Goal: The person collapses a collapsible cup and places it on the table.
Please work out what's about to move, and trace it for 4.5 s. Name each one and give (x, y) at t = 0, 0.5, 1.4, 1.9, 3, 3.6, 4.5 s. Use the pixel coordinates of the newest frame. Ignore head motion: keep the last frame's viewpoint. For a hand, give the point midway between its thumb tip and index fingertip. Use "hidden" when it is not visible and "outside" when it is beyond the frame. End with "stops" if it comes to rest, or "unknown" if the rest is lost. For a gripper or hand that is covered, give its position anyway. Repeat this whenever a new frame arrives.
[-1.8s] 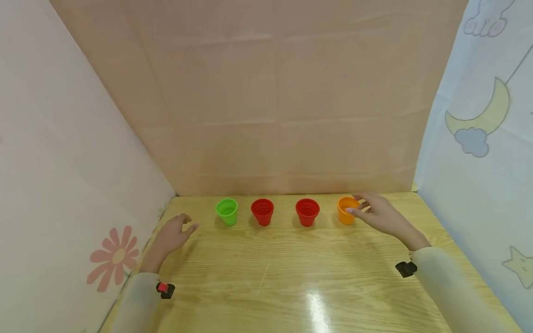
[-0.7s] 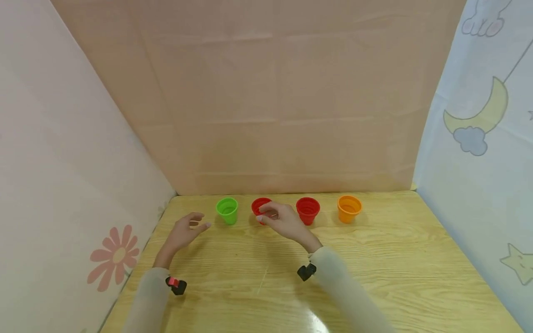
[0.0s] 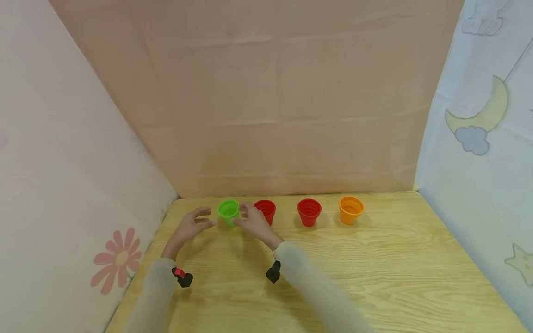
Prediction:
green collapsible cup: (229, 212) (229, 211) (230, 210) (229, 210) (227, 210) (249, 218) (299, 241)
left hand: (214, 217) (215, 213) (223, 212) (224, 212) (225, 211) (247, 220) (298, 244)
right hand: (237, 216) (235, 214) (237, 215) (234, 214) (231, 213) (256, 220) (308, 245)

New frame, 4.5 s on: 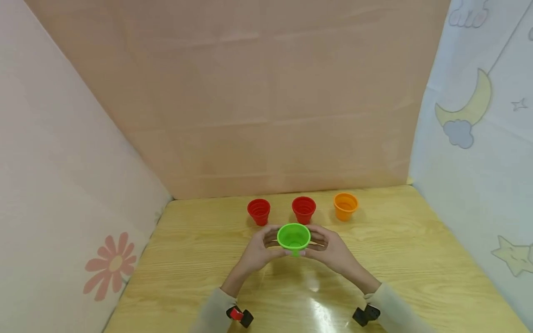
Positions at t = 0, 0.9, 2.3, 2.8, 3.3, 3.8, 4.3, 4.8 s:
green collapsible cup: (294, 239) (296, 244) (297, 256) (295, 254) (295, 241) stops

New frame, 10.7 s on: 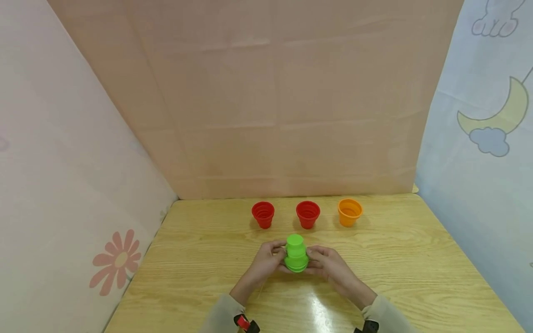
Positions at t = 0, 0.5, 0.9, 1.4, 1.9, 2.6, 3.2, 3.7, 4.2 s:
left hand: (293, 250) (291, 248) (296, 253) (300, 258) (298, 260) (298, 262) (298, 264) (298, 264) (295, 259)
right hand: (309, 253) (308, 255) (308, 257) (309, 257) (306, 261) (304, 265) (308, 265) (305, 264) (306, 256)

